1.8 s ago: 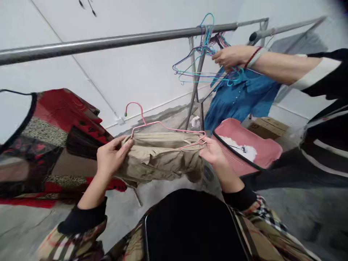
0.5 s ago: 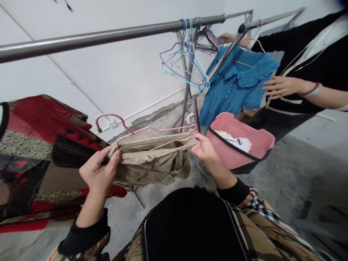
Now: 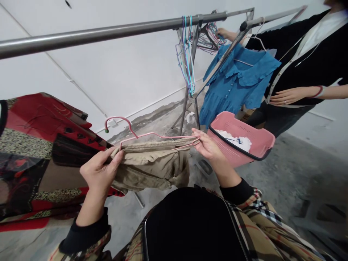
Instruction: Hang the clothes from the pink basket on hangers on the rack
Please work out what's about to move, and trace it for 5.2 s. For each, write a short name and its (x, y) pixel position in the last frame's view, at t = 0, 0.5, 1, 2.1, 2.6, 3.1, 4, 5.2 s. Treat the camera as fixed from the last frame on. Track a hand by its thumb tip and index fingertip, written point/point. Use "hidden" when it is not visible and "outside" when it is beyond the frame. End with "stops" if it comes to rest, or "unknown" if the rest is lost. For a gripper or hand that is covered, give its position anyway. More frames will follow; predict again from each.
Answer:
khaki shirt: (152, 167) (149, 167) (161, 167) (161, 156) (174, 152) (169, 137) (111, 149) (112, 128)
pink hanger: (137, 138) (136, 137) (144, 155) (146, 137) (157, 126) (135, 69) (36, 74) hidden
white top with blue trim: (237, 141) (237, 141) (237, 141) (237, 141) (237, 141) (237, 141) (237, 141) (233, 132)
left hand: (121, 152)/(118, 146) (120, 151)/(119, 146) (139, 160)/(143, 158) (140, 140)/(144, 138) (141, 140)/(142, 133) (130, 149)/(129, 147) (154, 164)/(152, 160) (217, 138)/(212, 140)
right hand: (193, 134)/(193, 130) (189, 132)/(186, 133) (185, 131)/(185, 133) (191, 139)/(185, 136) (196, 133)/(190, 133) (174, 98)/(169, 98) (85, 131)/(64, 116) (237, 136)/(238, 135)

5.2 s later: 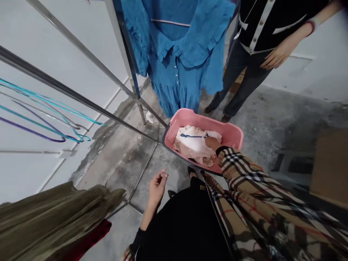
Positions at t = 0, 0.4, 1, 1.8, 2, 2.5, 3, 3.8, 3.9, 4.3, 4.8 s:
white top with blue trim: (195, 138) (208, 124) (206, 116) hidden outside outside hidden hidden hidden outside outside
purple hanger: (38, 125) (38, 125) (38, 125) (38, 125) (38, 125) outside (89, 185) (83, 198) (82, 200) (85, 201) (106, 180)
left hand: (168, 174)/(166, 170) (187, 151)/(184, 144) (159, 138)/(159, 134) unknown
right hand: (201, 140)/(203, 137) (208, 102)/(202, 107) outside (10, 252)/(54, 215) (2, 120)/outside outside (38, 242)/(58, 215) outside outside outside (75, 224)/(92, 216)

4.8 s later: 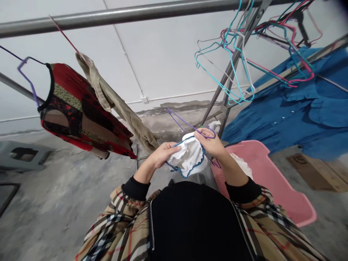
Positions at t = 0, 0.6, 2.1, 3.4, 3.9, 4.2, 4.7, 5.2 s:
white top with blue trim: (188, 156) (162, 150) (181, 156) (177, 166) (175, 156) (177, 153) (179, 162) (196, 144)
purple hanger: (196, 130) (211, 154) (208, 141) (198, 151) (166, 146) (168, 147) (168, 144) (177, 104)
left hand: (182, 147)/(182, 150) (166, 138)/(168, 137) (181, 154)/(181, 149) (165, 165)/(168, 160) (146, 159)/(147, 154) (146, 158)/(147, 154) (150, 154)/(151, 152) (141, 139)/(142, 134)
right hand: (194, 133)/(195, 138) (215, 153)/(211, 160) (185, 145)/(184, 143) unknown

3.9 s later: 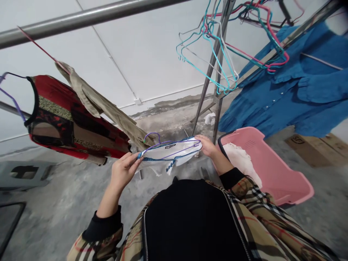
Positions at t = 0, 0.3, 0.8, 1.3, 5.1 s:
white top with blue trim: (171, 153) (173, 149) (174, 158) (187, 137) (133, 96)
purple hanger: (160, 144) (162, 144) (161, 142) (161, 100) (113, 40)
cream textured top: (239, 159) (239, 159) hidden hidden (203, 159)
left hand: (141, 159)/(142, 155) (141, 159)/(142, 154) (144, 154)/(146, 152) (132, 141)/(133, 135) (189, 161)/(195, 151)
right hand: (195, 137)/(194, 139) (195, 135)/(195, 137) (200, 146)/(197, 144) (216, 117)/(214, 119) (215, 72)/(215, 66)

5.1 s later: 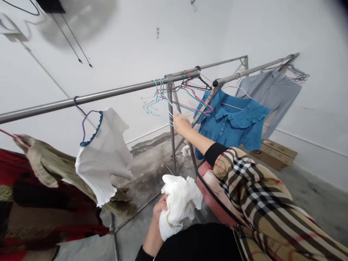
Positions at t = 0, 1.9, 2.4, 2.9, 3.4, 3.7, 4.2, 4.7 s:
cream textured top: (179, 203) outside outside outside outside outside outside outside
turquoise hanger: (162, 100) hidden hidden outside outside outside outside outside
right hand: (173, 123)/(173, 119) outside unknown

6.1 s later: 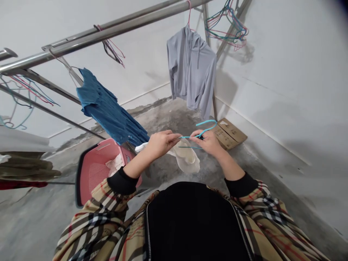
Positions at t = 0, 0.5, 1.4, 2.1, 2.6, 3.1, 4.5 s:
cream textured top: (182, 156) (169, 162) (183, 157) (191, 158) (167, 142) (170, 139) (174, 107)
turquoise hanger: (191, 136) (196, 129) (177, 141) (147, 143) (138, 123) (157, 112) (145, 86)
blue collared dress: (109, 110) (109, 110) (109, 110) (109, 110) (109, 110) (109, 115) (169, 57)
white hanger: (69, 68) (69, 68) (69, 68) (69, 68) (69, 68) (78, 67) (162, 22)
left hand: (178, 140)/(181, 136) (173, 137)/(176, 132) (158, 150)/(161, 145) (141, 154)/(144, 151) (93, 120)/(79, 115) (98, 94)/(94, 84) (116, 92)/(108, 90)
right hand: (192, 137)/(191, 138) (187, 151)/(189, 151) (216, 139)/(214, 139) (206, 146)/(205, 150) (177, 115)/(182, 122) (189, 125)/(189, 133) (190, 77)/(192, 87)

